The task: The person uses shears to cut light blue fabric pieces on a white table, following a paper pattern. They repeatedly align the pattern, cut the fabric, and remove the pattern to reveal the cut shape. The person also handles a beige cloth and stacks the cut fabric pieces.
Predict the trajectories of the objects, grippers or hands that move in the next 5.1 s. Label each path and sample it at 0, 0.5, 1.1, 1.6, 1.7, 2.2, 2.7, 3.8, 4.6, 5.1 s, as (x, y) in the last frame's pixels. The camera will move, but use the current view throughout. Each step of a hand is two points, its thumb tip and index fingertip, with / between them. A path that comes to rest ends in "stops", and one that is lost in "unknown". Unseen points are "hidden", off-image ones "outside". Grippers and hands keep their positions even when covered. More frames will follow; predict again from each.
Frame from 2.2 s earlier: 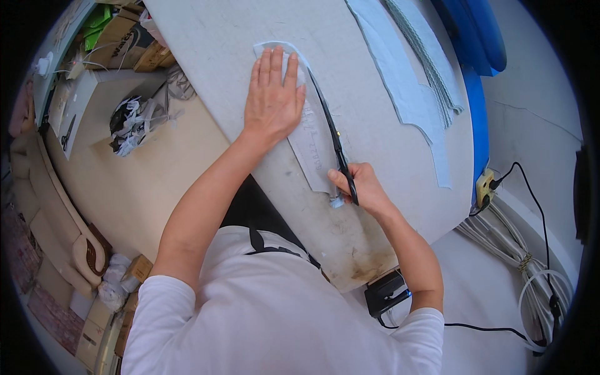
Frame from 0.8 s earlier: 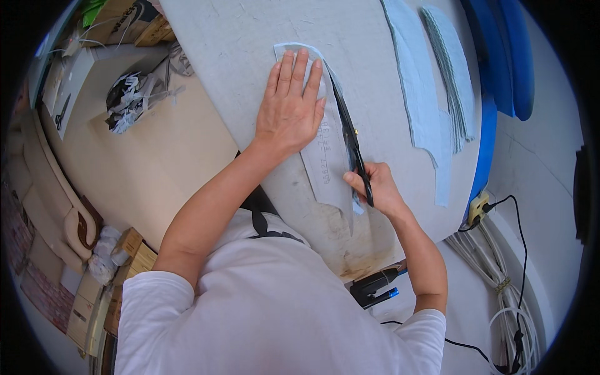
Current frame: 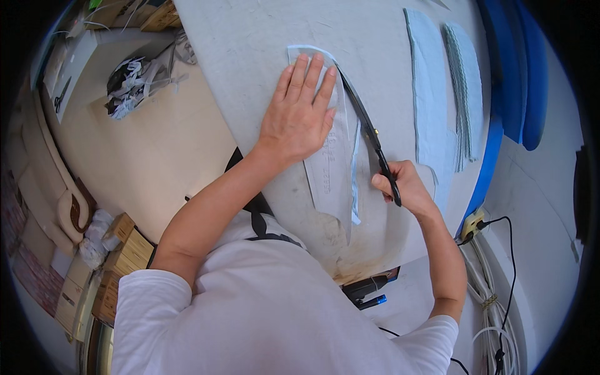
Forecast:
black tailor's shears: (372, 136) (379, 128) (389, 116) (394, 102) (395, 101) (398, 89) (400, 77) (396, 64) (391, 58) (390, 57)
right hand: (366, 178)/(383, 188) (377, 173)/(399, 182) (396, 164)/(420, 166) (409, 151)/(431, 151) (411, 150)/(431, 149) (420, 139)/(443, 132) (429, 127)/(447, 115) (430, 112)/(446, 95) (432, 105)/(444, 85) (432, 105)/(443, 84)

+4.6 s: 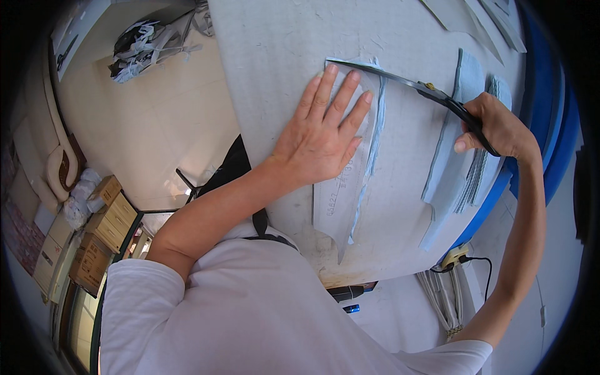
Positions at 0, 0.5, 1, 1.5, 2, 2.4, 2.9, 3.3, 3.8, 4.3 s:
black tailor's shears: (427, 91) (427, 89) (424, 92) (376, 237) (368, 260) (364, 268) stops
long light blue fabric offcut strips: (375, 145) (375, 145) (375, 145) (375, 145) (375, 145) (375, 145) (375, 145) (332, 231) (332, 243) hidden
left hand: (354, 140)/(368, 98) (355, 140)/(368, 98) (354, 139)/(368, 97) (357, 96)/(367, 67) (406, 127)/(404, 122) (260, 305)/(271, 308) (310, 143)/(343, 148) (313, 137)/(343, 147) (314, 140)/(344, 147) (315, 134)/(343, 141)
right hand: (456, 156)/(472, 134) (457, 155)/(470, 132) (444, 155)/(466, 139) (349, 246)/(351, 254) (340, 257)/(349, 257) (233, 255)/(239, 253) (337, 248)/(337, 246) (325, 236)/(326, 239) (325, 237)/(345, 241) (232, 263)/(233, 261)

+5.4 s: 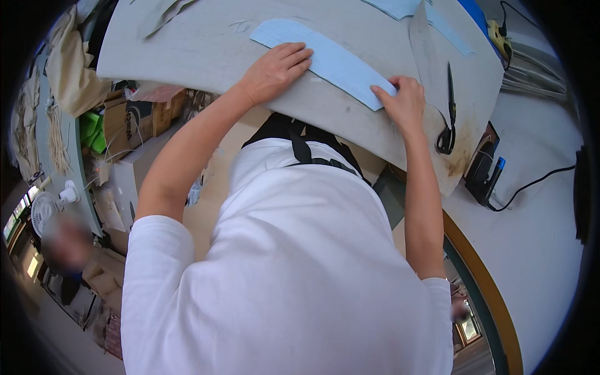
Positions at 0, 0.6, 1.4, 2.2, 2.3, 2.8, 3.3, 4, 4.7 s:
paper pattern with handwriting: (425, 52) (425, 52) (425, 52) (425, 52) (425, 52) (425, 52) (425, 47) (337, 70) (330, 63)
light blue fabric stack with rounded end: (336, 62) (336, 62) (319, 57) (314, 50) (321, 54) (349, 43) (349, 43) (349, 43) hidden
left hand: (296, 70)/(308, 60) (296, 69)/(309, 59) (297, 66)/(311, 57) (290, 58)/(297, 43) (302, 59)/(302, 38) (332, 73)/(322, 36) (359, 107)/(367, 73) (273, 49)/(280, 52) (311, 57)/(287, 32)
right hand: (380, 89)/(394, 83) (394, 92)/(400, 85) (325, 51)/(327, 49) (344, 58)/(347, 53) (371, 78)/(375, 73) (414, 104)/(422, 99) (425, 76)/(438, 73) (369, 91)/(371, 95) (357, 75)/(359, 81)

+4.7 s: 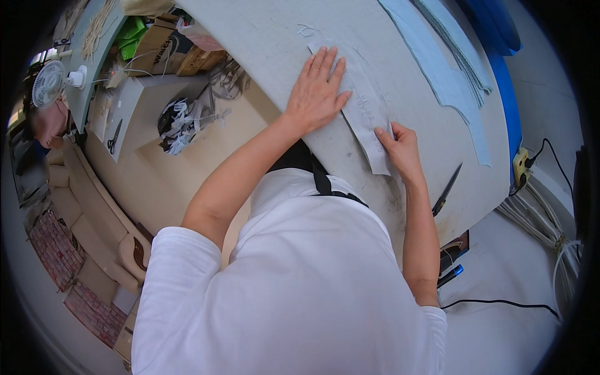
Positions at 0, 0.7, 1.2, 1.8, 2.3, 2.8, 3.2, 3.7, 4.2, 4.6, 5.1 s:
black tailor's shears: (442, 198) (442, 198) (442, 198) (442, 198) (438, 207) (414, 187) (404, 157) (400, 151) (399, 152) (399, 146) (398, 146)
paper pattern with handwriting: (361, 108) (363, 115) (365, 116) (365, 120) (364, 126) stops
left hand: (349, 92)/(343, 59) (350, 90)/(344, 56) (356, 87)/(342, 56) (363, 94)/(345, 58) (362, 93)/(344, 57) (362, 94)/(348, 57) (362, 96)/(348, 60) stops
right hand: (377, 130)/(376, 135) (387, 142)/(391, 150) (384, 142)/(390, 146) (383, 145)/(390, 150) (413, 224)/(424, 221) (396, 212)/(401, 218) (391, 193)/(409, 199) (386, 187)/(406, 196) (384, 188)/(404, 198) (382, 183)/(403, 193) (383, 184)/(402, 193)

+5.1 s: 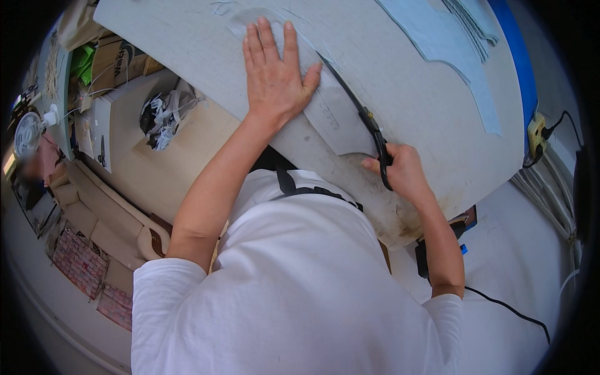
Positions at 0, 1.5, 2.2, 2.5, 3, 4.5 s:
black tailor's shears: (368, 120) (359, 105) (376, 95) (362, 99) (350, 87) (347, 77)
right hand: (361, 162)/(387, 170) (354, 150)/(381, 159) (361, 137)/(380, 154) (362, 143)/(387, 151) (348, 131)/(380, 143) (349, 123)/(379, 133)

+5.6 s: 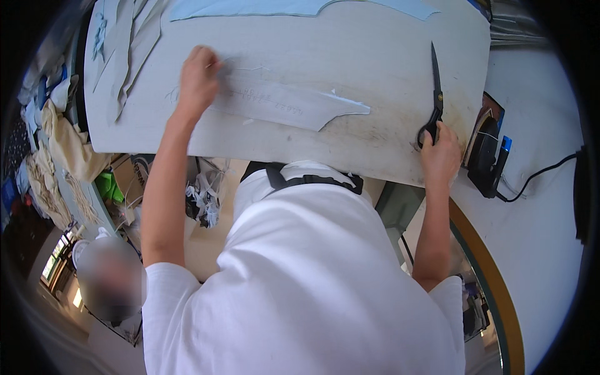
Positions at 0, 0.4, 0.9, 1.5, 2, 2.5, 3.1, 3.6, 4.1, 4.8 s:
black tailor's shears: (438, 100) (437, 107) (437, 107) (437, 107) (437, 107) (437, 107) (437, 107) (437, 107) (437, 107) (427, 134)
paper pattern with handwriting: (277, 104) (265, 102) (354, 83) (435, 44) (435, 44) (435, 44) (435, 44) (435, 44) hidden hidden
light blue fabric stack with rounded end: hidden hidden (274, 100) (266, 95) (262, 96) (315, 72) (305, 81) (311, 79) (340, 86) (344, 81)
thin light blue fabric trimmings: (217, 66) (163, 127) hidden hidden hidden hidden hidden hidden hidden hidden
left hand: (216, 65)/(213, 63) (167, 126)/(160, 123) (183, 99)/(175, 92) (205, 83)/(196, 79) (195, 72)/(193, 70) (208, 50)/(216, 44) (218, 101)/(221, 88) (246, 72)/(242, 62) (297, 144)/(298, 140) (325, 131)/(346, 107)
right hand: (426, 130)/(435, 124) (343, 107)/(349, 96) (402, 90)/(402, 91) (329, 99)/(337, 83) (326, 133)/(332, 131) (406, 116)/(407, 110) (394, 109)/(392, 100) (402, 101)/(401, 90) (424, 44)/(432, 28) (402, 151)/(412, 154)

